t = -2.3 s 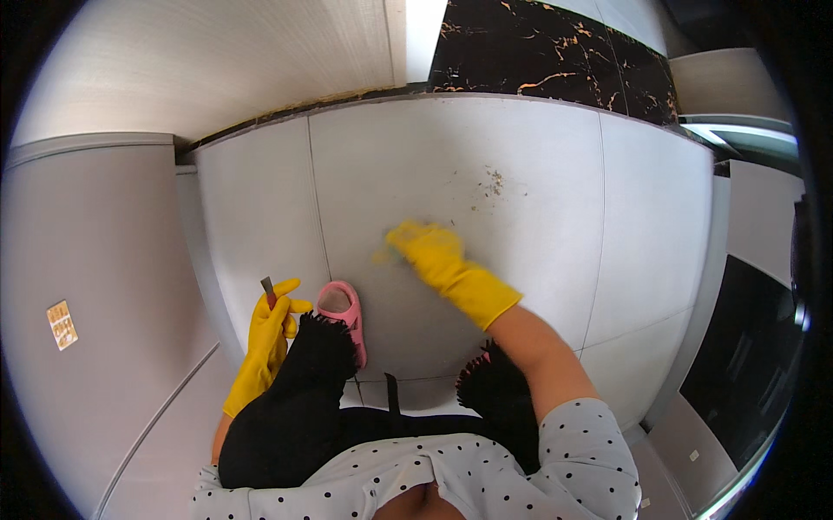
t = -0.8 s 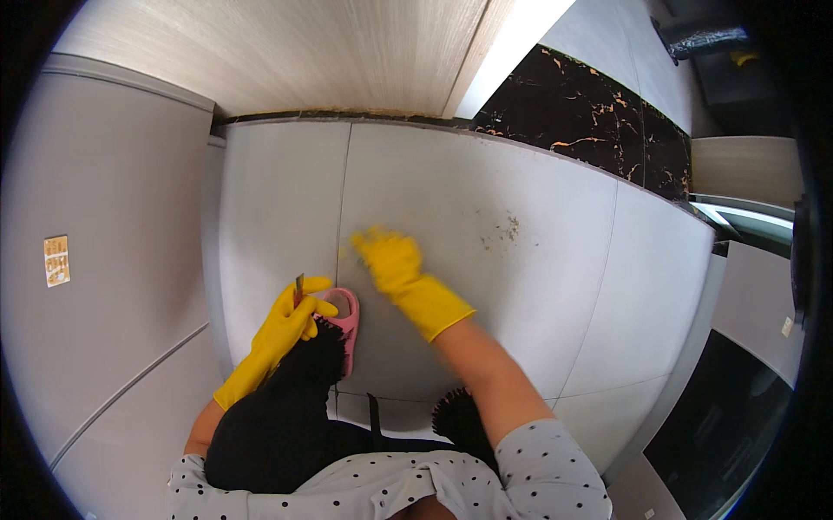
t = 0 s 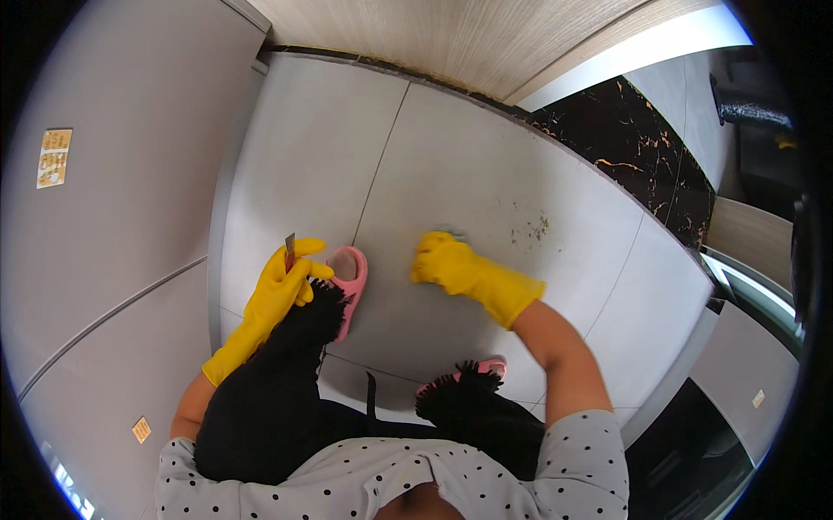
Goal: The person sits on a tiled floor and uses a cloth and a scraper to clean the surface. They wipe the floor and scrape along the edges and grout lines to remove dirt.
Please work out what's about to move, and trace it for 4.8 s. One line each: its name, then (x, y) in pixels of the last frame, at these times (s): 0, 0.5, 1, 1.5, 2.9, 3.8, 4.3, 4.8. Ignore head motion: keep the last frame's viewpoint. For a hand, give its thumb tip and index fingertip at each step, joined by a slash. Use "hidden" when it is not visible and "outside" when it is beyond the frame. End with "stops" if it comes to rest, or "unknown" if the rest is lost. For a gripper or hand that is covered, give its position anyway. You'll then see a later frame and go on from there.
pale green cloth: (449, 238) (418, 172) (432, 110) (466, 122) (544, 188) (563, 218) (513, 214) (535, 201)
red-handled scraper: (290, 253) (316, 250) (314, 254) (307, 259) (341, 253) (452, 190) (480, 186) (436, 154)
left hand: (304, 260)/(316, 247) (330, 258)/(342, 245) (327, 262)/(335, 250) (323, 265)/(332, 255) (356, 265)/(365, 254) (476, 207)/(478, 197) (509, 210)/(503, 195) (467, 169)/(466, 171)
right hand: (425, 272)/(416, 270) (434, 171)/(418, 159) (444, 120)/(448, 98) (470, 117)/(480, 115) (545, 188)/(551, 166) (564, 227)/(572, 203) (509, 237)/(513, 203) (533, 237)/(553, 215)

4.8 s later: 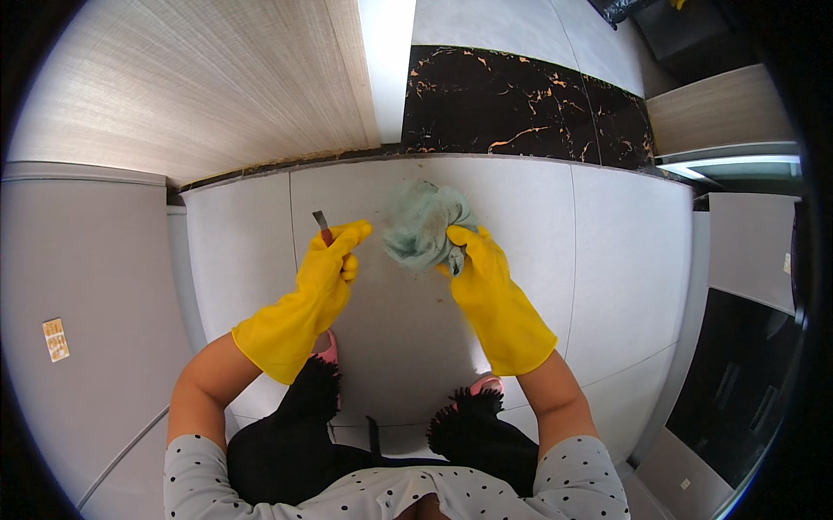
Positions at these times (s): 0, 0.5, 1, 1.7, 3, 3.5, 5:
pale green cloth: (424, 226) (419, 241) (411, 239) (406, 244) (408, 291) (405, 296) (524, 169)
red-handled scraper: (324, 230) (367, 224) (351, 227) (366, 246) (353, 265) (351, 275) (265, 309)
left hand: (353, 230)/(358, 229) (392, 239)/(396, 238) (372, 235)/(372, 244) (347, 220)/(395, 240) (373, 274)/(382, 281) (374, 287)/(376, 294) (280, 311)/(300, 313)
right hand: (441, 258)/(445, 230) (436, 262)/(426, 227) (450, 272)/(449, 232) (419, 297)/(411, 266) (434, 295)/(417, 282) (437, 296)/(419, 252) (524, 175)/(525, 164)

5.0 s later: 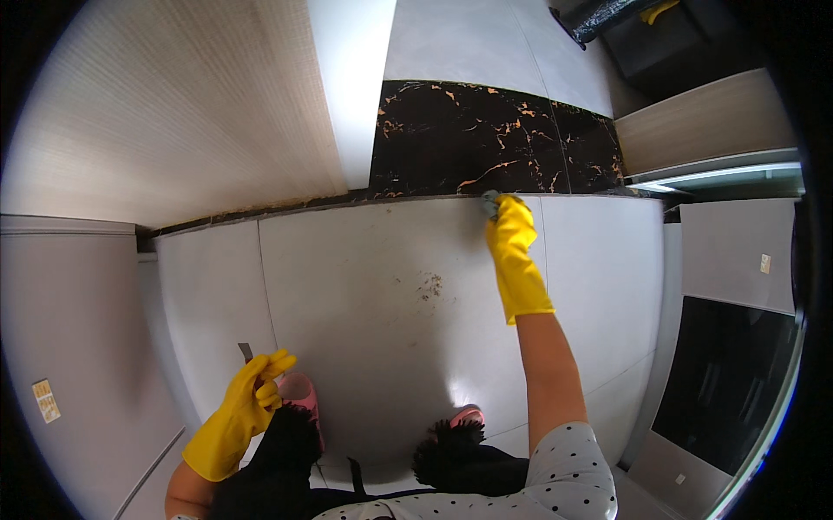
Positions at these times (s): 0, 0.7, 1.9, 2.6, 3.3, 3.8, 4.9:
pale green cloth: (492, 204) (397, 220) (280, 239) (296, 264) (297, 253) (397, 255) (274, 280)
red-handled scraper: (247, 355) (241, 372) (228, 383) stops
left hand: (262, 356)/(281, 356) (255, 373)/(275, 371) (238, 378)/(250, 370) stops
right hand: (492, 210)/(493, 198) (400, 227)/(396, 207) (275, 254)/(266, 257) (298, 272)/(281, 282) (304, 254)/(289, 258) (404, 260)/(389, 256) (284, 270)/(262, 276)

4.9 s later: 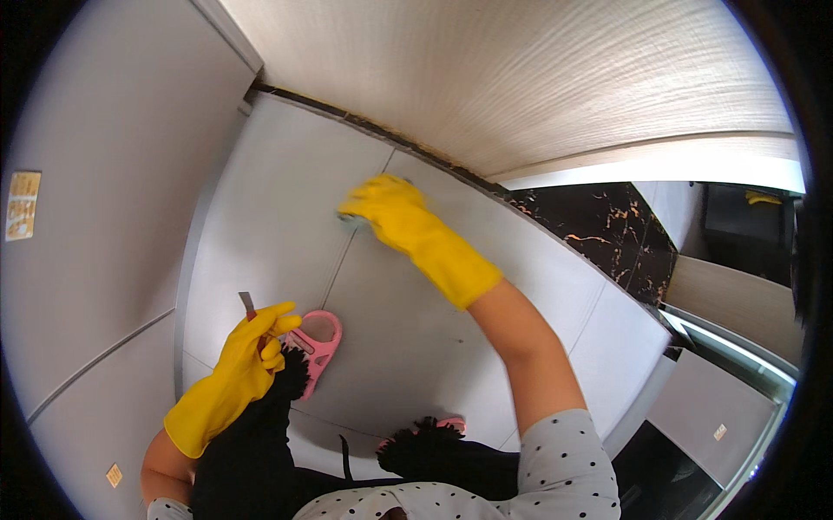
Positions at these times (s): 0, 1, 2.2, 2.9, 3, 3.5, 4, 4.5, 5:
pale green cloth: (357, 218) (463, 296) (433, 314) (385, 335) (356, 368) (310, 338) (322, 333) (302, 369) (286, 347)
red-handled scraper: (249, 308) (246, 309) (234, 317) (168, 322) (169, 324) (180, 328) (167, 330) (175, 335) (188, 337)
left hand: (266, 311)/(284, 308) (264, 312)/(282, 308) (252, 319)/(269, 313) (184, 319)/(200, 313) (186, 324)/(201, 315) (197, 325)/(211, 314) (178, 324)/(192, 316) (188, 331)/(203, 325) (210, 333)/(214, 324)
right hand: (373, 214)/(346, 207) (477, 283)/(458, 276) (444, 310)/(423, 309) (387, 336)/(378, 325) (354, 368)/(347, 363) (314, 327)/(309, 324) (309, 325)/(306, 322) (296, 355)/(299, 349) (280, 334)/(284, 324)

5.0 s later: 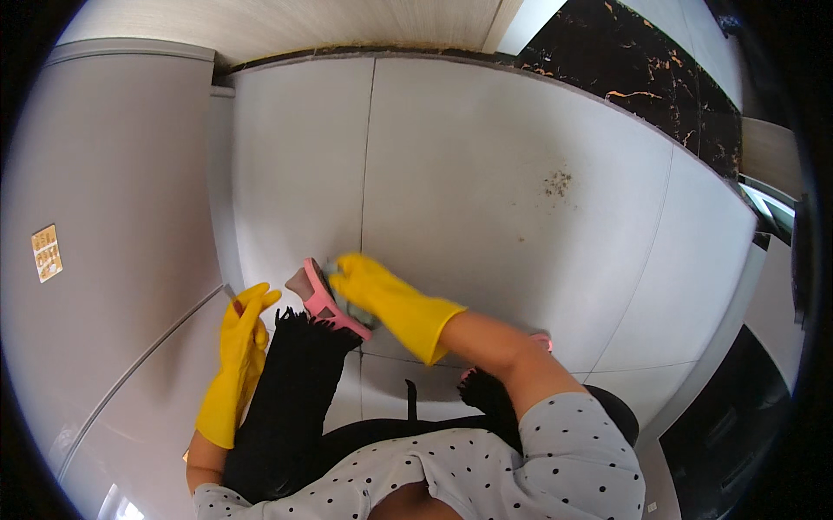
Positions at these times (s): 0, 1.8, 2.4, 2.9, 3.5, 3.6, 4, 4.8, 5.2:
pale green cloth: (341, 289) (319, 140) (342, 257) (360, 283) (489, 237) (484, 235) (436, 251) (459, 235) (472, 226)
red-handled scraper: (237, 304) (182, 368) (153, 368) (150, 372) (151, 371) (152, 371) (157, 373) (161, 379) (164, 367)
left hand: (255, 294)/(261, 285) (202, 353)/(203, 359) (166, 350)/(179, 354) (164, 355)/(175, 357) (171, 351)/(181, 357) (172, 352)/(182, 358) (172, 357)/(184, 358) (177, 362)/(190, 362) (190, 349)/(205, 357)
right hand: (330, 278)/(336, 267) (336, 158)/(324, 145) (357, 249)/(343, 248) (372, 276)/(359, 276) (493, 273)/(482, 269) (483, 272)/(474, 267) (442, 283)/(436, 280) (453, 283)/(452, 279) (479, 240)/(480, 238)

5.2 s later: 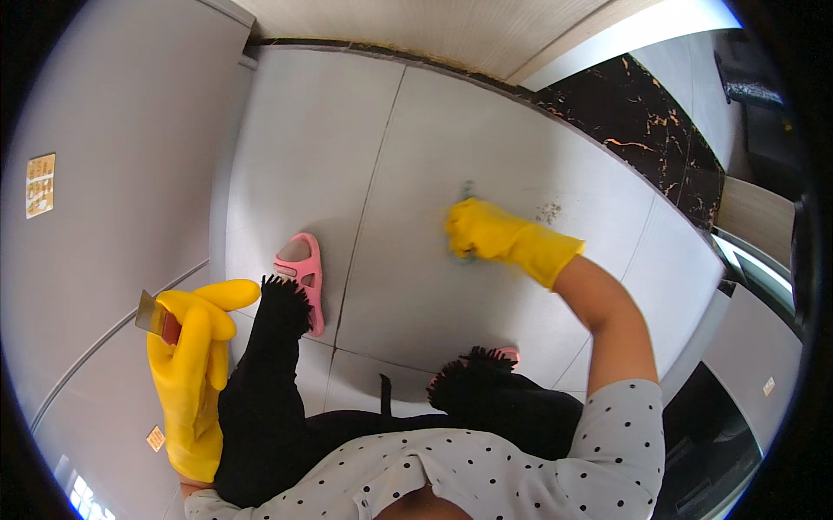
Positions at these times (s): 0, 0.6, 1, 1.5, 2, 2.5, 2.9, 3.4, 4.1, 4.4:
pale green cloth: (466, 237) (493, 236) (471, 184) (572, 202) (568, 195) (593, 326) (570, 297) (539, 278) (544, 274) (556, 295)
red-handled scraper: (161, 321) (193, 347) (253, 294) hidden hidden hidden (525, 246) (543, 255) (525, 261) (539, 279)
left hand: (194, 305)/(208, 317) (252, 333)/(273, 345) (328, 283)/(333, 302) (442, 265)/(437, 267) (351, 300)/(363, 312) (389, 314)/(378, 321) (532, 277)/(536, 273) (551, 262)/(572, 241) (528, 276)/(540, 267) (548, 291)/(560, 283)
right hand: (471, 250)/(471, 248) (489, 248)/(487, 248) (469, 179)/(460, 181) (582, 209)/(581, 188) (578, 214)/(584, 197) (606, 329)/(597, 319) (582, 305)/(572, 293) (542, 276)/(539, 271) (548, 281)/(546, 274) (547, 301)/(547, 288)

